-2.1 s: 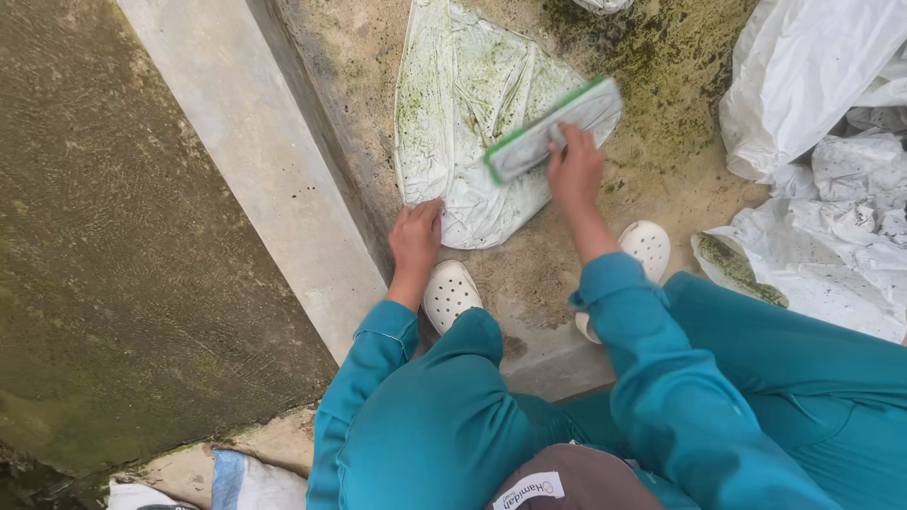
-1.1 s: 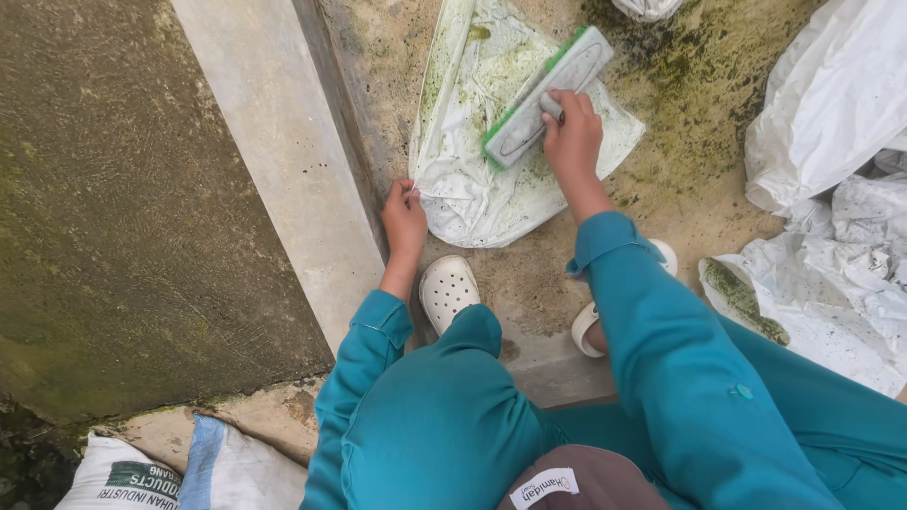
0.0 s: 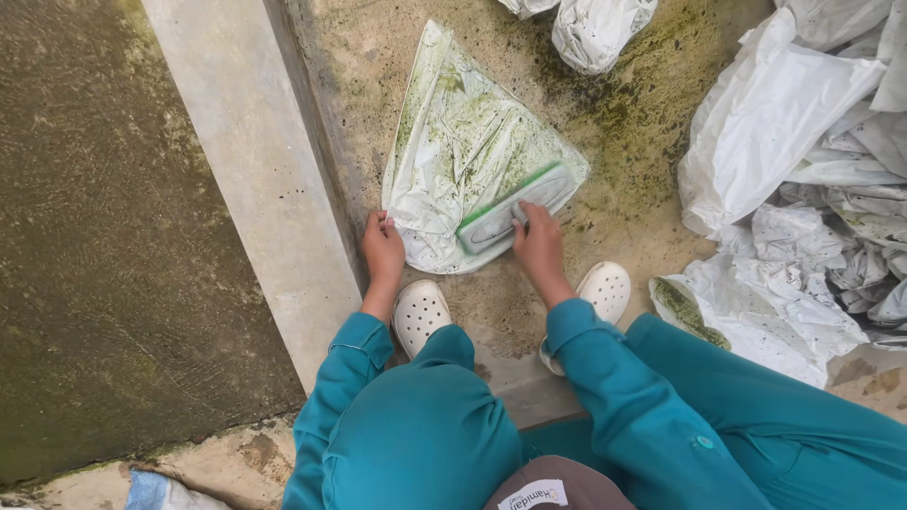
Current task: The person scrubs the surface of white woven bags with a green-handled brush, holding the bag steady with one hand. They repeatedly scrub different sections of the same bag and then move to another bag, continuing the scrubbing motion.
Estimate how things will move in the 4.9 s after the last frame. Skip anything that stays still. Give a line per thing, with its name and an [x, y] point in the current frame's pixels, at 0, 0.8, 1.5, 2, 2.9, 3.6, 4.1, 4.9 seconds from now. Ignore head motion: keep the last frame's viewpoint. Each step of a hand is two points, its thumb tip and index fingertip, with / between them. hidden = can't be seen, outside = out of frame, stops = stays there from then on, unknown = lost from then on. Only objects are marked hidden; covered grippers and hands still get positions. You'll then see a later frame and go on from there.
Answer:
green and grey scrub brush: [516, 208] [495, 193] [637, 148] [619, 145] [524, 180] [543, 156] [597, 168] [599, 133]
white bag with heavy green stains: [471, 156] [460, 154] [554, 107] [491, 133] [496, 131] [494, 133] [491, 136] [495, 143]
left hand: [387, 221]/[388, 216] [398, 224]/[387, 218] [449, 200]/[469, 199] [463, 218]/[465, 221] [439, 221]/[439, 182] [437, 223]/[438, 182] [450, 233]/[464, 212] [450, 240]/[460, 222]
right hand: [513, 223]/[517, 207] [496, 205]/[499, 188] [645, 176]/[655, 167] [639, 166]/[661, 153] [524, 190]/[529, 174] [539, 168]/[548, 150] [604, 181]/[617, 169] [603, 137]/[613, 123]

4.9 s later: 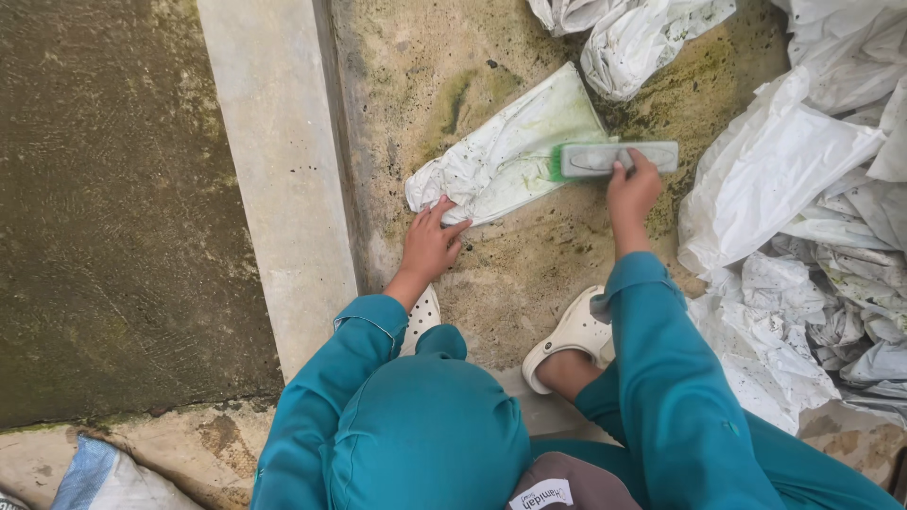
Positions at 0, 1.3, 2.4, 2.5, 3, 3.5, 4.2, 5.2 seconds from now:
green and grey scrub brush: [615, 159] [788, 224] [542, 182] [525, 196] [541, 180] [540, 177] [526, 198] [524, 187]
white bag with heavy green stains: [514, 152] [533, 104] [533, 119] stops
left hand: [456, 241]/[469, 224] [506, 212]/[521, 213] [462, 217]/[437, 162] stops
right hand: [618, 163]/[630, 151] [759, 250]/[777, 249] [542, 193]/[550, 178] [523, 211]/[533, 194] [541, 191]/[551, 176] [543, 189]/[551, 171] [526, 214]/[538, 202] [514, 193]/[528, 170]

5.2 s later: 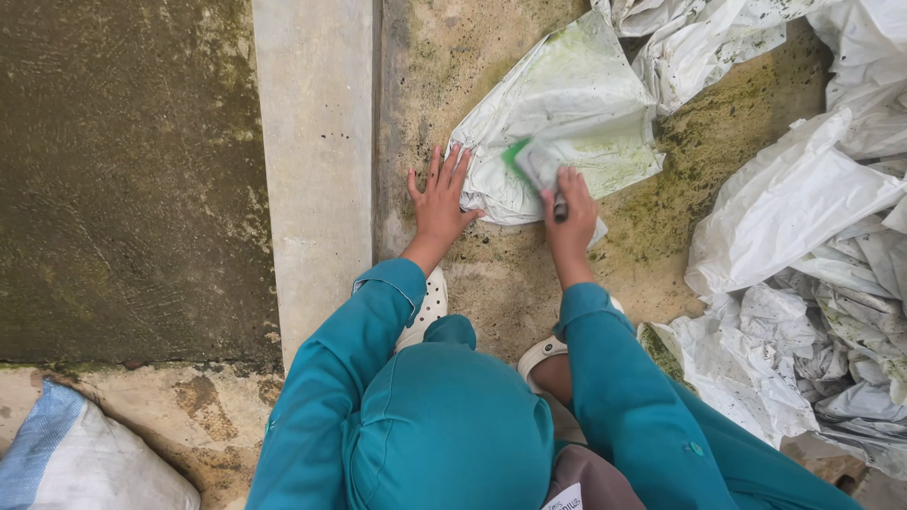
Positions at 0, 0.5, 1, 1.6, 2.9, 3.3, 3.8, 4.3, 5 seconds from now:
green and grey scrub brush: [554, 187] [571, 198] [537, 219] [625, 206] [600, 167] [601, 170] [592, 193] [577, 196] [510, 196]
white bag with heavy green stains: [564, 125] [564, 125] [564, 125] [551, 128] [544, 146] [545, 144] [530, 137] [539, 140] [539, 142]
left hand: [484, 213]/[468, 153] [481, 213]/[465, 152] [481, 214]/[464, 153] [482, 236]/[496, 198] [492, 264]/[505, 236] [493, 260]/[506, 234] [457, 215]/[466, 210] [488, 224]/[490, 224] [479, 237]/[487, 231]
right hand: [544, 192]/[560, 171] [560, 198]/[576, 180] [526, 219]/[539, 208] [634, 199]/[653, 197] [596, 162]/[610, 150] [597, 165]/[611, 154] [594, 185]/[608, 175] [580, 185]/[594, 176] [506, 205]/[504, 189]

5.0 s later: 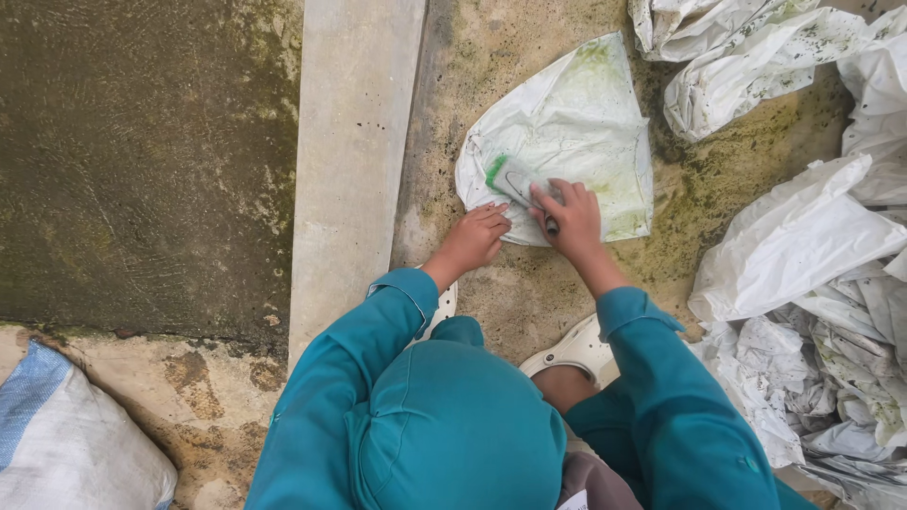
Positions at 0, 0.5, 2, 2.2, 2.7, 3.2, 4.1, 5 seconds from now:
green and grey scrub brush: [536, 198] [584, 177] [617, 219] [594, 191] [784, 260] [675, 261] [643, 265] [643, 265]
white bag with heavy green stains: [567, 149] [561, 147] [584, 152] [583, 152] [597, 149] [747, 146] outside outside
left hand: [498, 236]/[507, 231] [500, 242]/[508, 234] [504, 234]/[508, 237] [501, 234]/[506, 237] [508, 215]/[516, 212] [595, 127]/[599, 125] [806, 262]/[808, 240] [693, 228]/[684, 203]
right hand: [531, 207]/[531, 191] [576, 180]/[586, 164] [602, 217]/[617, 204] [580, 196]/[592, 176] [738, 267]/[727, 242] [656, 257]/[666, 240] outside outside

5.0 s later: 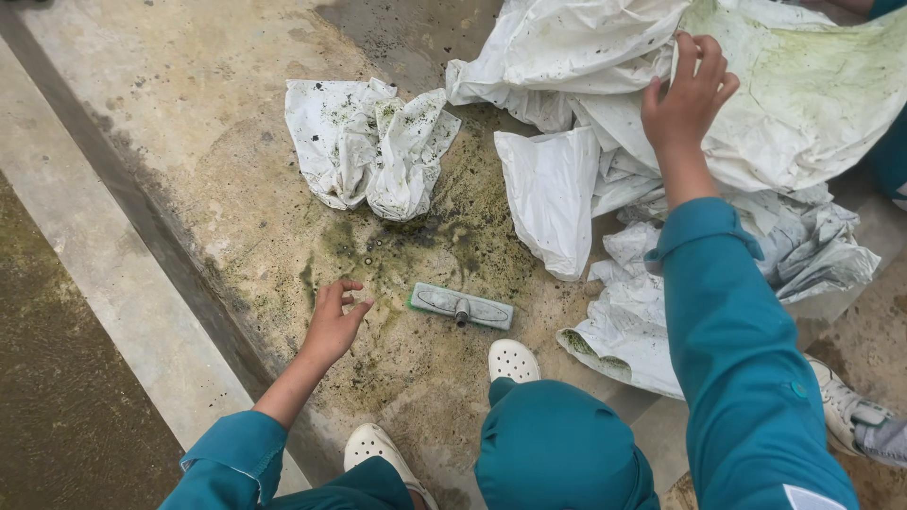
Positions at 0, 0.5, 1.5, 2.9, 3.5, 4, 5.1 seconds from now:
green and grey scrub brush: [461, 306] [461, 306] [461, 306] [381, 350] [417, 306] [405, 324] [404, 286]
white bag with green specks: [588, 42] [558, 33] [317, 300] [333, 305] stops
left hand: [369, 299]/[362, 289] [349, 337]/[339, 335] [335, 348]/[318, 351] [343, 379]/[307, 359] [347, 381]/[303, 356] [349, 382]/[303, 356] [348, 388]/[301, 358]
right hand: [658, 81]/[678, 40] [587, 72]/[581, 74] [416, 346]/[401, 340] [387, 364]/[362, 350] [413, 315]/[406, 285] [401, 335]/[394, 303] [401, 296]/[390, 266]

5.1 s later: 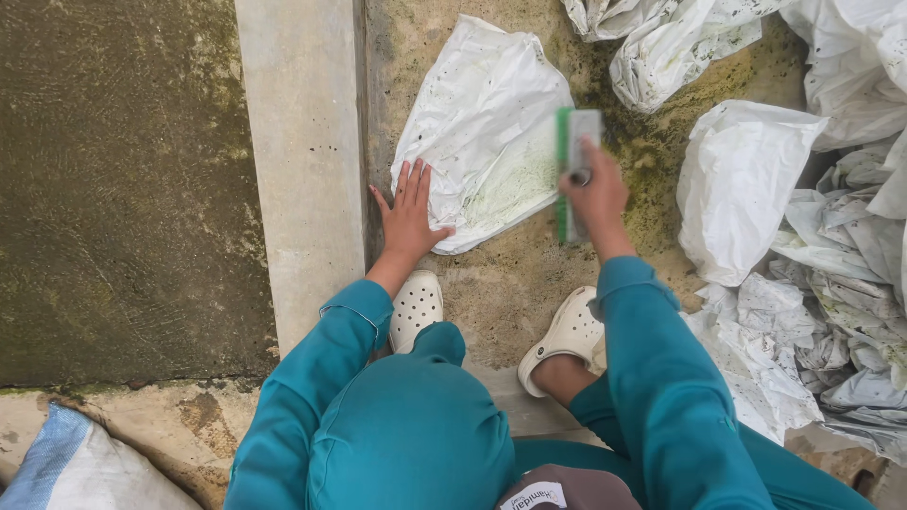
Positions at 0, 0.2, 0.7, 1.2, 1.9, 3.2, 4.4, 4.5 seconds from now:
green and grey scrub brush: [578, 176] [535, 209] [598, 196] [553, 220] [530, 220] [524, 210] [502, 229] [488, 256]
right hand: [563, 181]/[582, 142] [525, 229]/[519, 192] [581, 197]/[609, 167] [533, 225]/[560, 189] [524, 232]/[530, 195] [512, 221]/[524, 175] [505, 248]/[487, 200] [493, 277]/[464, 242]

